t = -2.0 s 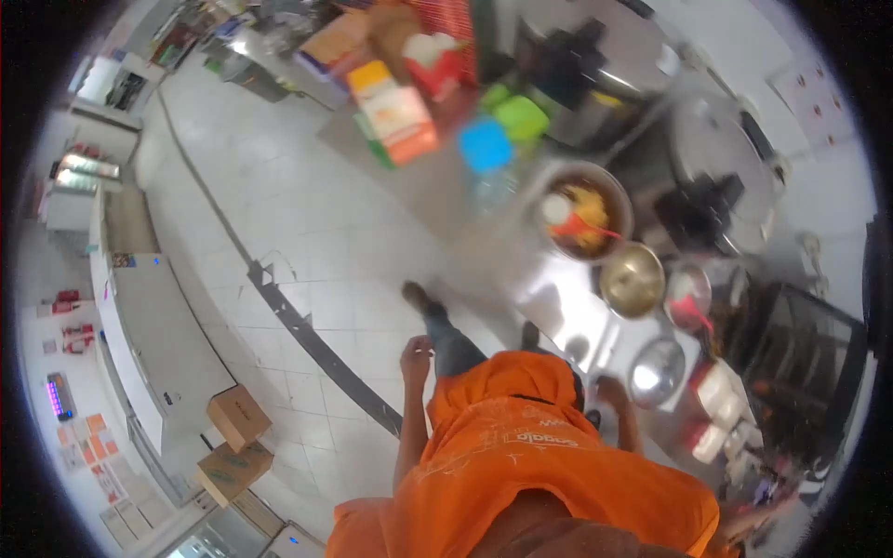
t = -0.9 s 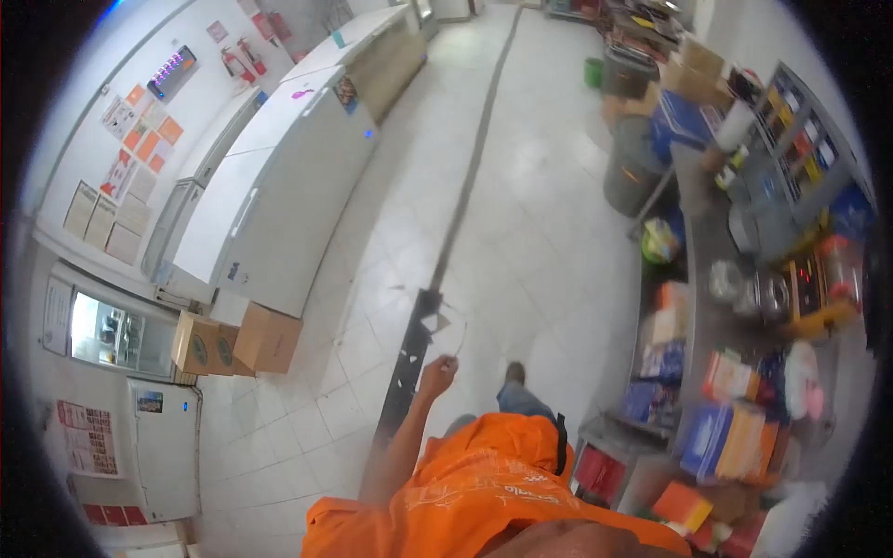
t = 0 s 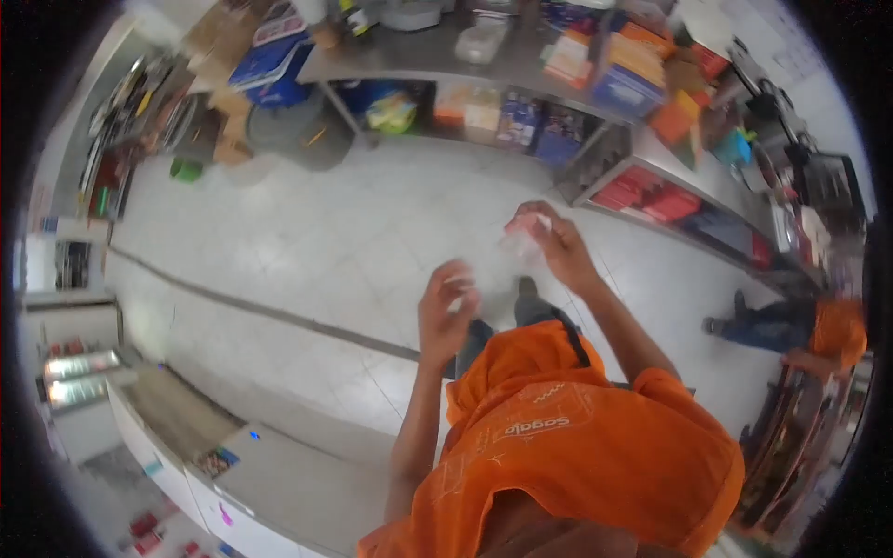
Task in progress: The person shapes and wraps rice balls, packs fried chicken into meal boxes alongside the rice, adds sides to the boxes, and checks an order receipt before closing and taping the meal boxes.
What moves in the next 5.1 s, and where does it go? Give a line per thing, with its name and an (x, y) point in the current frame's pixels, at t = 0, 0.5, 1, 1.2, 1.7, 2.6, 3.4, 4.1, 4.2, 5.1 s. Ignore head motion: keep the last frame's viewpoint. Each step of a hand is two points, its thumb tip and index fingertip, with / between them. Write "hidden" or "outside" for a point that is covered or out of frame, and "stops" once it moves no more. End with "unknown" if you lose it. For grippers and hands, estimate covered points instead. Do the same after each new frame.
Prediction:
clear plastic glove: (522, 237) (670, 363) (721, 398) (724, 420) (715, 463) (765, 394) (816, 338) (817, 308) (823, 301) (819, 367)
left hand: (475, 292)/(466, 273) (674, 342)/(671, 340) (724, 389)/(727, 382) (731, 408)/(732, 404) (719, 457)/(715, 455) (772, 387)/(770, 386) (817, 324)/(817, 322) (827, 293)/(825, 287) (831, 298)/(829, 290) (821, 366)/(816, 366)
right hand: (531, 223)/(521, 218) (682, 355)/(680, 350) (719, 409)/(718, 404) (718, 436)/(718, 431) (713, 467)/(716, 465) (770, 398)/(766, 397) (817, 342)/(814, 342) (820, 302)/(819, 302) (823, 300)/(823, 301) (820, 365)/(818, 366)

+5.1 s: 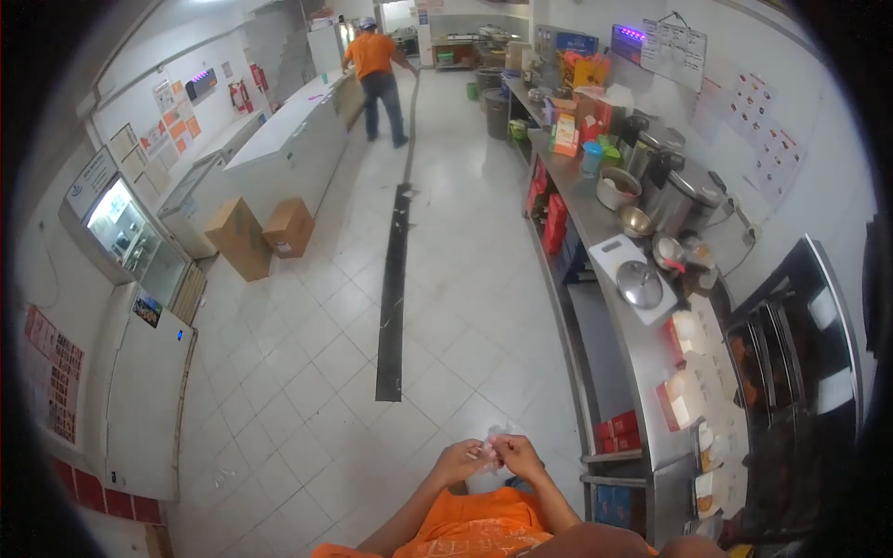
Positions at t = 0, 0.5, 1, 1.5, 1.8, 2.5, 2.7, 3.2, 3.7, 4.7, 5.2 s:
clear plastic glove: (488, 455) (513, 443) (610, 413) (637, 371) (680, 307) (747, 366) (755, 371) (740, 392) (743, 403) (710, 402) hidden
fried chicken piece: hidden hidden hidden hidden (749, 389) (749, 389) (749, 389) (749, 389) (741, 389) (685, 400) (680, 409)
left hand: (495, 456)/(488, 447) (515, 455)/(507, 455) (595, 418)/(590, 410) (653, 387)/(652, 378) (682, 340)/(682, 332) (736, 376)/(736, 371) (740, 378)/(741, 373) (722, 382)/(721, 380) (685, 330)/(686, 330) (673, 336)/(673, 336) (621, 338)/(618, 338)
right hand: (494, 440)/(490, 445) (515, 459)/(526, 463) (622, 421)/(629, 427) (647, 379)/(643, 373) (688, 328)/(683, 320) (755, 365)/(749, 363) (768, 367)/(762, 364) (748, 373)/(751, 379) (742, 386)/(743, 391) (710, 388)/(714, 387) (751, 356)/(756, 362)

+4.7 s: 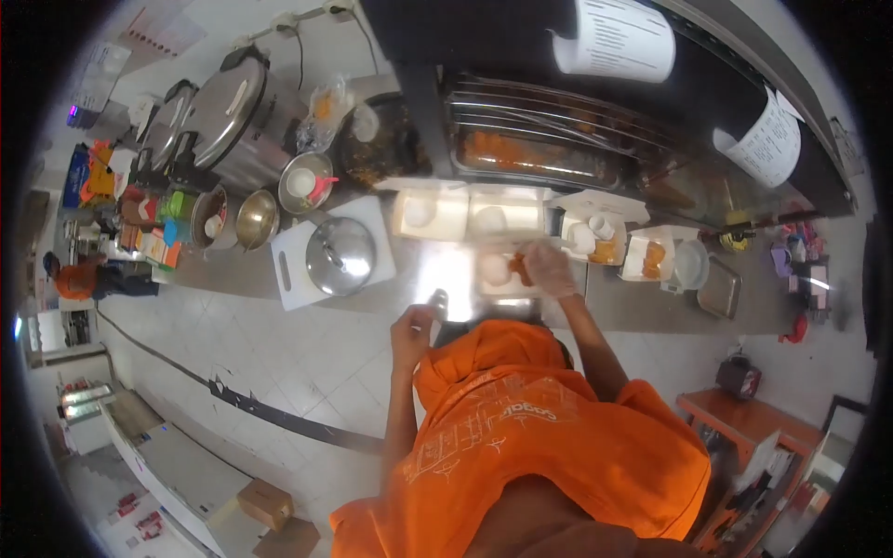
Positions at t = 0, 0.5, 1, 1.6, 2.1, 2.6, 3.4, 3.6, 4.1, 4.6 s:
clear plastic glove: (548, 268) hidden hidden (546, 218) (573, 167) hidden hidden hidden hidden (601, 175)
fried chicken piece: hidden hidden (521, 158) (528, 219) (522, 225) stops
left hand: (428, 315)/(429, 311) (407, 362)/(406, 361) (411, 395)/(411, 393) (415, 386)/(415, 383) (419, 393)/(422, 392) (417, 391)/(420, 392) (424, 409)/(419, 406) (423, 409)/(417, 407) (425, 397)/(419, 393) (424, 382)/(424, 380)
right hand: (528, 256)/(531, 242) (516, 122)/(529, 112) (511, 129)/(524, 123) (522, 225)/(522, 214) (550, 157)/(563, 147) (552, 118)/(565, 112) (564, 107)/(578, 105) (568, 107)/(583, 105) (580, 118)/(598, 108) (578, 163)/(578, 161)

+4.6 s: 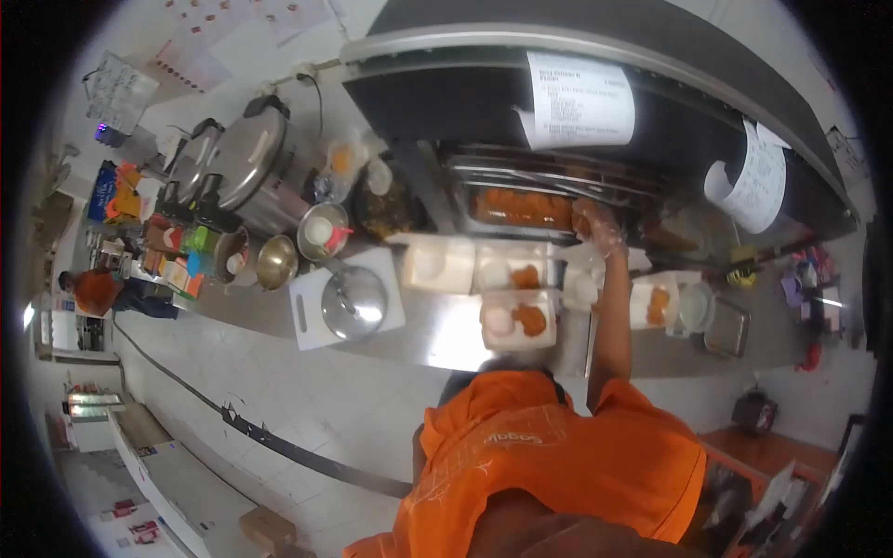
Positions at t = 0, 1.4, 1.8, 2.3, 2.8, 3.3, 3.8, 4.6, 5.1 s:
clear plastic glove: (600, 226) (562, 224) (554, 230) (622, 251) (463, 259) (426, 288) (419, 277) (330, 221) (332, 214)
fried chicken piece: (582, 223) (462, 270) stops
sliding glass warmer door: (691, 230) (691, 230) (691, 230) (681, 226) (550, 198) (539, 193) stops
left hand: (430, 426)/(430, 424) (373, 376)/(375, 375) (391, 378)/(394, 381) (398, 373)/(399, 374) (410, 369)/(409, 366) (418, 318)/(396, 285) (403, 269)/(394, 249) (328, 216)/(328, 220) (367, 283)/(371, 288)
right hand: (577, 216)/(578, 213) (546, 208)/(546, 206) (542, 220)/(545, 214) (619, 223)/(638, 224) (446, 234)/(474, 210) (411, 264)/(431, 243) (392, 247)/(412, 235) (512, 359)/(516, 343) (545, 316)/(547, 315)

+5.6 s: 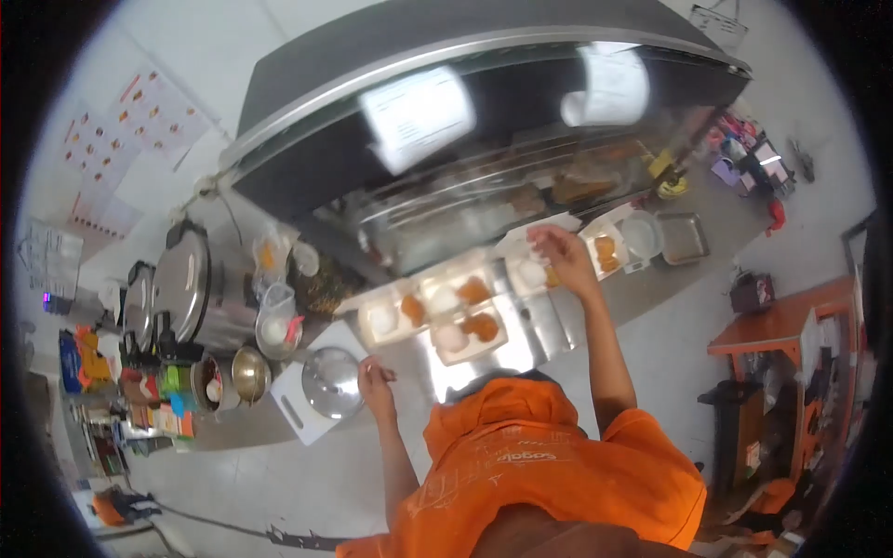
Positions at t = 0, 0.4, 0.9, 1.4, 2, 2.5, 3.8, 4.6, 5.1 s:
meal box with rice and chicken: (467, 333) (467, 333) (467, 333) (470, 332) (448, 350) (454, 342) stops
small curled paper receipt: (543, 254) (543, 254) (543, 254) (543, 254) (543, 254) (547, 255) (446, 291) stops
long white order receipt: hidden hidden hidden hidden hidden hidden (544, 255) (577, 307) (593, 296)
left hand: (377, 366)/(382, 363) (446, 350)/(442, 345) (457, 373)/(447, 361) (435, 340)/(439, 340) (413, 358)/(416, 356) (418, 350)/(418, 348) (414, 353)/(418, 349) (580, 311)/(552, 296) (585, 296)/(591, 290)
right hand: (542, 239)/(533, 236) (663, 124)/(643, 111) (584, 222)/(573, 223) (500, 329)/(494, 320) (517, 310)/(517, 306) (540, 248)/(550, 253) (538, 253)/(544, 257) (603, 321)/(591, 305) (607, 293)/(603, 291)

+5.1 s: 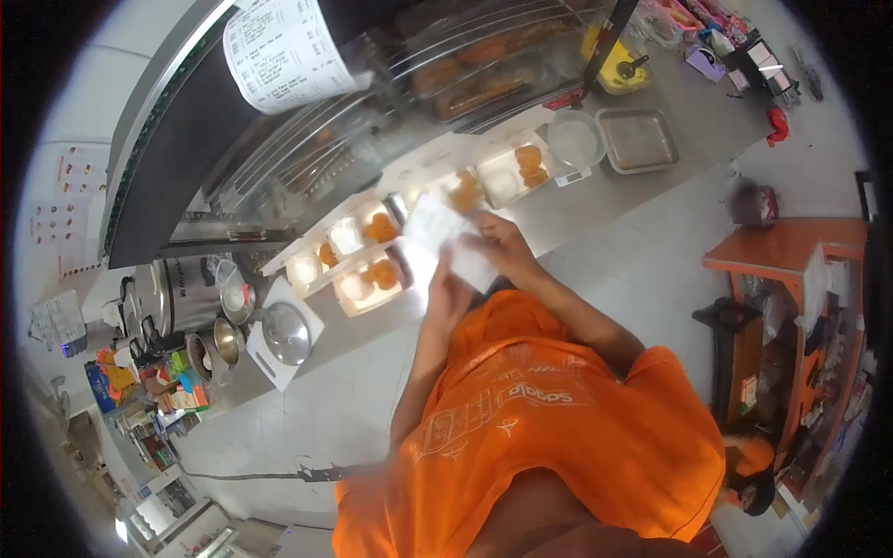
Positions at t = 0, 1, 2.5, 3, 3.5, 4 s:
meal box with rice and nuggets: (449, 195) (442, 211) (441, 225) stops
meal box with rice and nuggets: (515, 172) (521, 220) (698, 105) (685, 73) stops
long white order receipt: (452, 240) (382, 261) (561, 176) (605, 138) (532, 220) (406, 303)
left hand: (437, 243)/(457, 231) (360, 237)/(377, 221) (533, 144)/(530, 143) (571, 120)/(564, 117) (529, 230)/(515, 216) (416, 306)/(407, 291)
right hand: (466, 236)/(468, 231) (533, 234)/(540, 229) (715, 124)/(708, 123) (629, 133)/(614, 136) (528, 196)/(523, 197) (604, 195)/(601, 211)

